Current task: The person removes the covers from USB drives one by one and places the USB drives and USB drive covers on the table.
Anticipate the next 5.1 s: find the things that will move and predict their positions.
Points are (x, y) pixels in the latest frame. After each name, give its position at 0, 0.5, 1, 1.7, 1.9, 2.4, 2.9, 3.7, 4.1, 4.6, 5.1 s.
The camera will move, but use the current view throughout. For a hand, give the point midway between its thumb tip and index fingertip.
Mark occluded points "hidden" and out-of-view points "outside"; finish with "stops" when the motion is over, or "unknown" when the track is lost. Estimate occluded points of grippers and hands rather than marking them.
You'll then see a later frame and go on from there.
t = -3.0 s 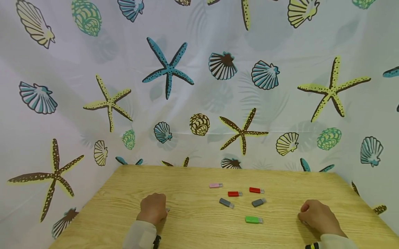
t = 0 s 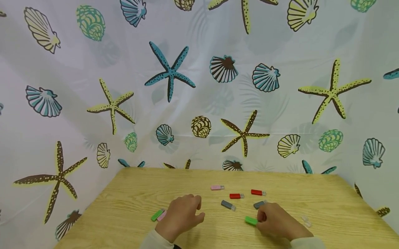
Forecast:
green USB drive: (252, 221) (243, 214) (237, 222) (229, 238) (229, 238) (230, 231) (228, 235) (228, 235) (226, 232) (226, 229) (222, 223)
clear USB cover: hidden hidden (247, 224) (239, 239) (240, 238) (240, 232) (239, 236) hidden hidden hidden hidden
left hand: (203, 210) (218, 217) (227, 221) (232, 234) (233, 234) (232, 229) (231, 232) (229, 233) (226, 228) (226, 226) (221, 222)
right hand: (255, 219) (248, 213) (244, 222) (235, 235) (234, 234) (236, 231) (235, 235) (235, 235) (237, 231) (237, 226) (239, 222)

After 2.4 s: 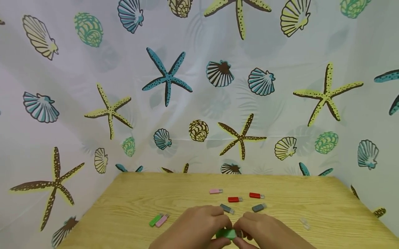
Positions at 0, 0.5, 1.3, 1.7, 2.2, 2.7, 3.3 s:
green USB drive: (228, 234) (226, 238) (226, 238) (224, 235) (223, 232) (219, 226) (213, 223)
left hand: (230, 232) (228, 235) (227, 236) (223, 231) (224, 229) (219, 225) (214, 223)
right hand: (233, 234) (233, 238) (233, 238) (235, 234) (235, 229) (236, 224) (240, 219)

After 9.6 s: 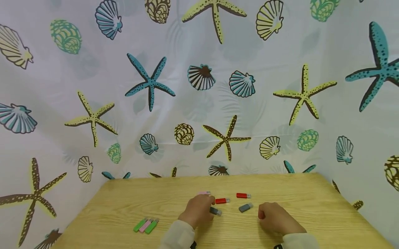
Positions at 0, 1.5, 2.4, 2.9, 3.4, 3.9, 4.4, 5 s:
gray USB drive: (214, 211) (211, 215) (213, 230) (209, 232) (210, 228) (209, 229) (210, 230) (208, 233)
clear USB cover: (219, 213) (216, 214) (220, 229) (217, 231) (219, 228) (217, 228) (218, 229) hidden
left hand: (214, 206) (210, 212) (214, 225) (211, 227) (212, 224) (213, 225) (213, 228) (214, 230)
right hand: (259, 215) (235, 211) (220, 227) (215, 232) (216, 228) (214, 229) stops

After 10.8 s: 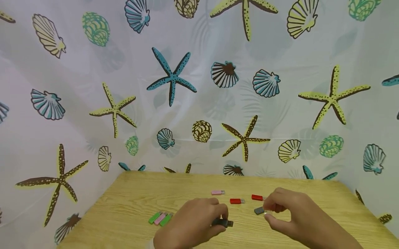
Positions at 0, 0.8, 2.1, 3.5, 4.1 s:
gray USB drive: (223, 223) (195, 213) (179, 218) (173, 225) (170, 226)
clear USB cover: (267, 212) (296, 191) hidden hidden hidden
left hand: (225, 222) (197, 214) (180, 216) (179, 215) (178, 214)
right hand: (263, 209) (289, 191) (295, 203) (296, 211) (295, 213)

